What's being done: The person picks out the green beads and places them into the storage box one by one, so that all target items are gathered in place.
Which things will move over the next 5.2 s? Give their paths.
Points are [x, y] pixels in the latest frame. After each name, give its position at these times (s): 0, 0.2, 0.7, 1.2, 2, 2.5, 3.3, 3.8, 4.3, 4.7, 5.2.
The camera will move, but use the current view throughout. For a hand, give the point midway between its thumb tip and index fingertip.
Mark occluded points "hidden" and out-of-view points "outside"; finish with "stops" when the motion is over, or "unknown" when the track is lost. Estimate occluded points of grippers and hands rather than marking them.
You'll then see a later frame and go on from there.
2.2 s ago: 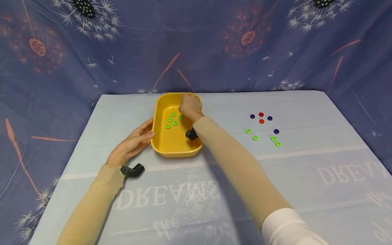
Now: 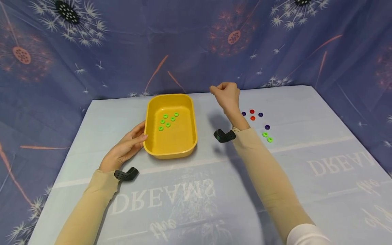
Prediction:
right hand: [214, 92] [221, 98] [238, 109] [242, 112] [245, 119] [240, 125] [241, 129] [242, 129] [242, 128] [241, 127] [233, 122]

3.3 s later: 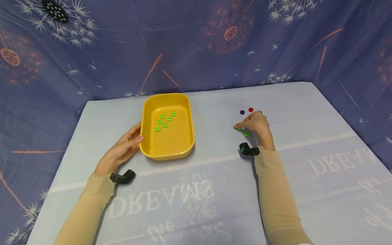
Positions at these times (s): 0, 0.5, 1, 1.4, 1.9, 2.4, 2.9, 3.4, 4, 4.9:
right hand: [240, 128] [240, 128] [241, 127] [239, 126] [231, 122] [205, 103] [165, 99] [158, 103] [161, 106] [163, 107]

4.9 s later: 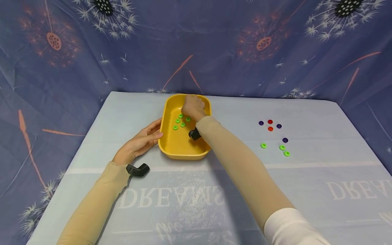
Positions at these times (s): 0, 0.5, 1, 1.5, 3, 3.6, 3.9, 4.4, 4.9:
right hand: [185, 107] [188, 97] [222, 98] [243, 105] [283, 133] [288, 136] [290, 138] [290, 140] [288, 146]

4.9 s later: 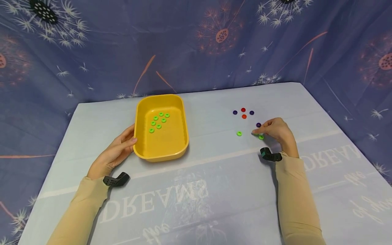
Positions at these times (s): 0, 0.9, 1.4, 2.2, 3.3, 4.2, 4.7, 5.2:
green ring bead: [257, 134] [256, 134] [254, 130] hidden hidden [149, 130] [150, 134] [153, 136]
right hand: [259, 132] [259, 133] [256, 129] [241, 122] [149, 111] [144, 128] [144, 131] [146, 131]

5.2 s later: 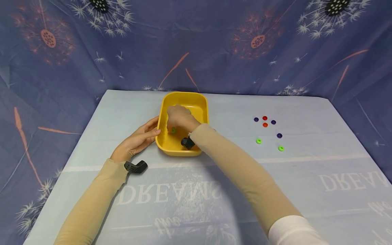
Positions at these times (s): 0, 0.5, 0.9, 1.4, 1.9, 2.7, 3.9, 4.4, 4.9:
right hand: [170, 126] [182, 113] [218, 118] [236, 122] [245, 125] [262, 128] [287, 139] [286, 144] [284, 146]

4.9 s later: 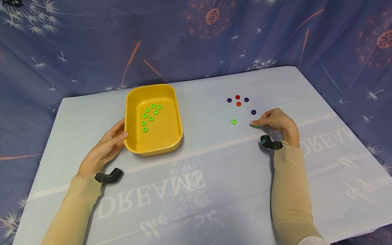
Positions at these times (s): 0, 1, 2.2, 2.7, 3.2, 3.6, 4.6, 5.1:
green ring bead: [256, 126] [255, 116] [197, 108] [157, 105] hidden hidden [153, 123] [151, 123]
right hand: [257, 125] [256, 116] [196, 106] [160, 104] [140, 111] [143, 116] [148, 119] [149, 110]

